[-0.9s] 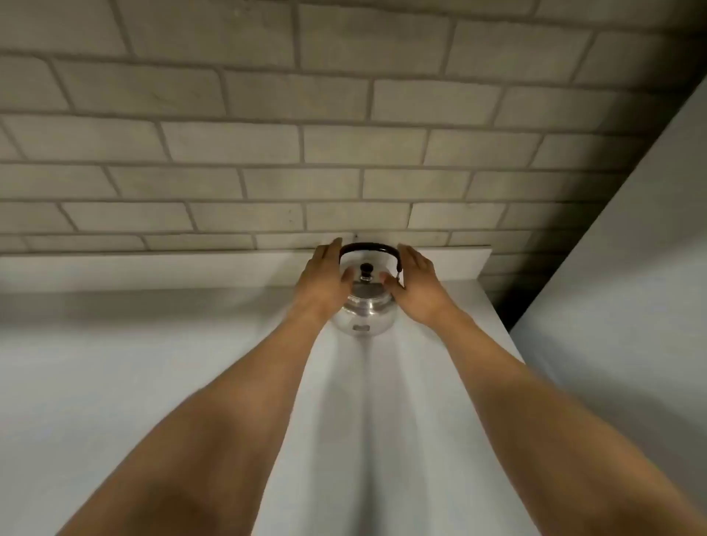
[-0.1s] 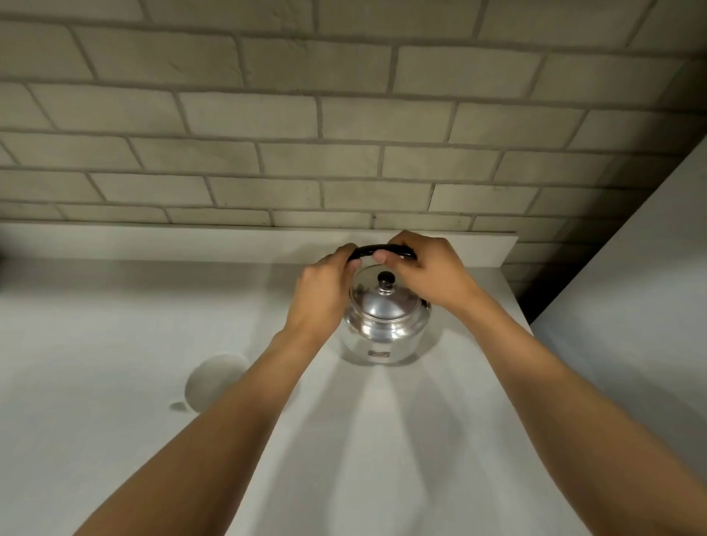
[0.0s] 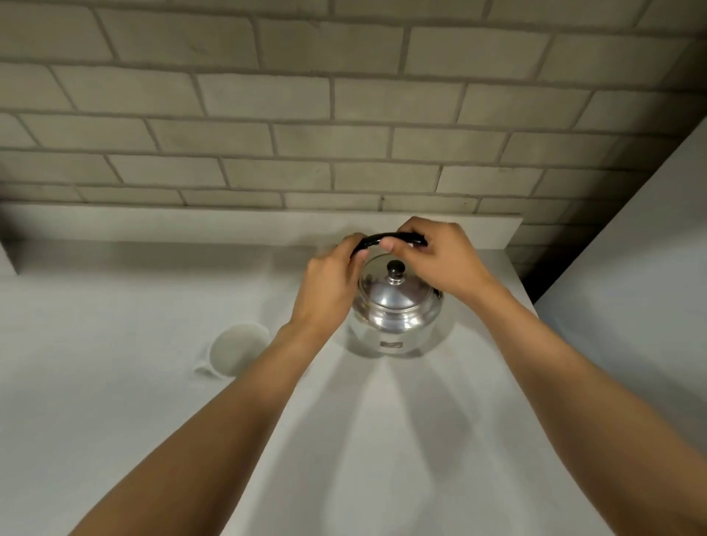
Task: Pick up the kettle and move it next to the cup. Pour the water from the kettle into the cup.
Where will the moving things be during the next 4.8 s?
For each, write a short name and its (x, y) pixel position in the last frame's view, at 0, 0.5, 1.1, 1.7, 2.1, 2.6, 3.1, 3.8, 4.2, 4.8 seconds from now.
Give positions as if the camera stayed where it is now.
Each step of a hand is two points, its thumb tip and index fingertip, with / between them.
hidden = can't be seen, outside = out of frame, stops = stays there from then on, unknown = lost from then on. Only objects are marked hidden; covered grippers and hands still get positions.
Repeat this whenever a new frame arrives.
silver kettle with black handle: (395, 303) (382, 353) (345, 355) (346, 339) (348, 336) (356, 330) (362, 324) (354, 321) (351, 318) (347, 319)
left hand: (364, 247)/(366, 234) (378, 378)/(369, 339) (331, 369)/(317, 331) (329, 360)/(315, 320) (323, 357)/(311, 321) (329, 352)/(314, 316) (333, 345)/(316, 306) (326, 340)/(309, 301) (322, 337)/(305, 300) (319, 337)/(303, 300)
right hand: (384, 237)/(396, 247) (365, 285)/(387, 295) (265, 284)/(294, 273) (233, 290)/(268, 270) (214, 296)/(254, 275) (213, 295)/(254, 271) (218, 289)/(256, 261) (210, 287)/(254, 262) (210, 286)/(254, 259) (204, 289)/(251, 262)

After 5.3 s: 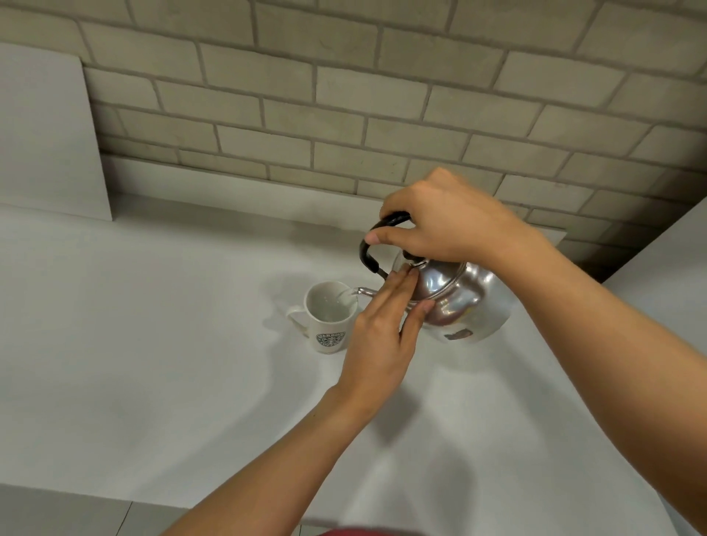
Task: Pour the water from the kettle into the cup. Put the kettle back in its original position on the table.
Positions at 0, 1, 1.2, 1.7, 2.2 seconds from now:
silver kettle with black handle: (451, 287) (449, 300) (430, 273) (412, 243) (420, 225)
left hand: (425, 301)/(414, 268) (430, 244)/(439, 231) (413, 224)/(420, 212) (395, 202)/(400, 192) (404, 186)/(411, 178)
right hand: (362, 231)/(381, 223) (478, 244)/(465, 236) (473, 237)/(461, 224) (445, 208)/(433, 209) (456, 201)/(446, 191)

